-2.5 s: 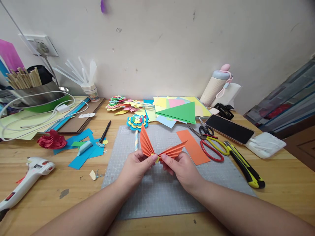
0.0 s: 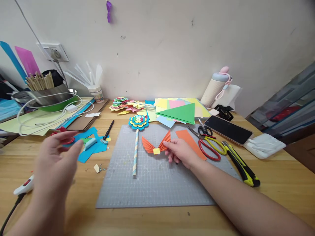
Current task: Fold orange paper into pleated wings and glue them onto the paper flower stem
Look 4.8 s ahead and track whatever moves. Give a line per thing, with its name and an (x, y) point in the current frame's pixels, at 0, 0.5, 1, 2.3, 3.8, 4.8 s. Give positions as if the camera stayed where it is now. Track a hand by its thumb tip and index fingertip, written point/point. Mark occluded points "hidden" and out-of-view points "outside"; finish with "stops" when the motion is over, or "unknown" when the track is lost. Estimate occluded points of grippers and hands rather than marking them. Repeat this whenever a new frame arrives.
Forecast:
orange pleated paper wings: (157, 149) (157, 152) (158, 154) (156, 156) stops
white hot glue gun: (27, 186) (55, 166) (72, 154) (137, 166) stops
right hand: (162, 142)/(166, 149) (165, 143)/(164, 145) (164, 155)/(160, 152) (163, 159)/(160, 154) stops

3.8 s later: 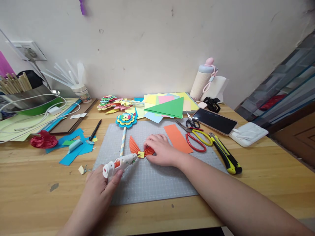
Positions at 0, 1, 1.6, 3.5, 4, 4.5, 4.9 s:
orange pleated paper wings: (141, 153) (141, 153) (141, 153) (140, 151) (138, 147) (139, 146) (147, 131)
white hot glue gun: (119, 165) (118, 166) (118, 167) hidden hidden (23, 175) (23, 175)
right hand: (148, 156)/(146, 151) (148, 156)/(146, 150) (149, 156)/(146, 151) (147, 156)/(145, 152) (145, 153)/(142, 149) (144, 156)/(143, 147) (149, 138)/(150, 134)

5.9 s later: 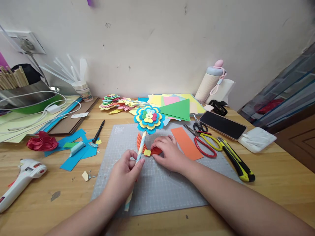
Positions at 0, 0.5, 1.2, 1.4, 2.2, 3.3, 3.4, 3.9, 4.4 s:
orange pleated paper wings: (148, 151) (144, 157) (139, 157) (145, 150) (149, 144) stops
blue and yellow paper flower on striped stem: (146, 130) (112, 120) (113, 124) (110, 122) (146, 134) stops
left hand: (144, 159)/(139, 161) (127, 145)/(122, 149) (129, 147)/(123, 156) (118, 141)/(118, 149) (148, 160)/(147, 168) (148, 161)/(146, 169) stops
right hand: (154, 154)/(152, 150) (153, 163)/(150, 158) (153, 150)/(145, 148) (157, 146)/(150, 143) (157, 143)/(154, 140) (157, 142)/(155, 141) (157, 142)/(155, 142) (156, 144)/(150, 143) (155, 144)/(150, 144)

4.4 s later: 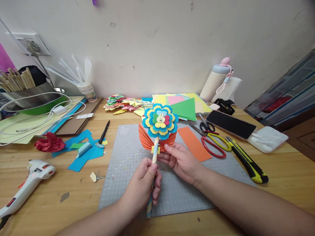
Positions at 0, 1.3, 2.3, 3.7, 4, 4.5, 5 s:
orange pleated paper wings: (158, 144) (157, 144) (157, 144) (142, 136) (138, 134) (139, 137) (139, 138)
blue and yellow paper flower on striped stem: (157, 135) (157, 135) (156, 135) (145, 126) (141, 123) (141, 126) (141, 128)
left hand: (159, 162)/(156, 171) (158, 161)/(159, 172) (158, 162)/(159, 174) (149, 155)/(152, 163) (147, 152)/(150, 158) (136, 141)/(143, 142) (138, 142)/(142, 145)
right hand: (165, 144)/(158, 144) (164, 144)/(158, 144) (163, 146)/(157, 145) (160, 149)/(156, 154) (146, 176)/(150, 178) (147, 175)/(149, 178) (147, 176)/(148, 176)

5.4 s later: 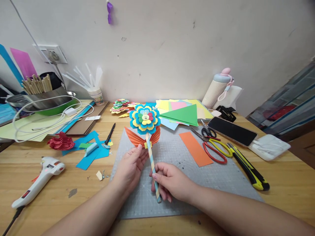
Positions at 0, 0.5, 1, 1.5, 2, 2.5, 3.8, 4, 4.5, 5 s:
orange pleated paper wings: (145, 140) (145, 143) (145, 151) stops
blue and yellow paper flower on striped stem: (147, 132) (146, 135) (144, 142) stops
left hand: (144, 144)/(148, 146) (142, 148)/(143, 150) (142, 161)/(143, 162) (140, 154)/(140, 152) (141, 163)/(140, 160) (139, 166)/(138, 159) (141, 166)/(140, 157) (143, 166)/(146, 156) (146, 167)/(154, 158) (145, 167)/(154, 159)
right hand: (149, 175)/(152, 177) (152, 176)/(152, 175) (157, 179)/(155, 178) (157, 171)/(158, 163) (156, 178)/(152, 159) (160, 175)/(153, 159) (159, 176)/(153, 161) (158, 176)/(153, 160) (158, 176)/(153, 161) (159, 174)/(154, 165)

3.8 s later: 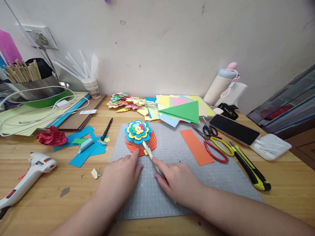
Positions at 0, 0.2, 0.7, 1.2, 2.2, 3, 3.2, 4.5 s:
red paper rose: (52, 136) (52, 136) (52, 136) (52, 136) (52, 136) hidden hidden (130, 118)
left hand: (140, 165)/(139, 154) (142, 164)/(144, 153) (145, 165)/(153, 156) (144, 166)/(153, 157) (131, 129)/(132, 117) unknown

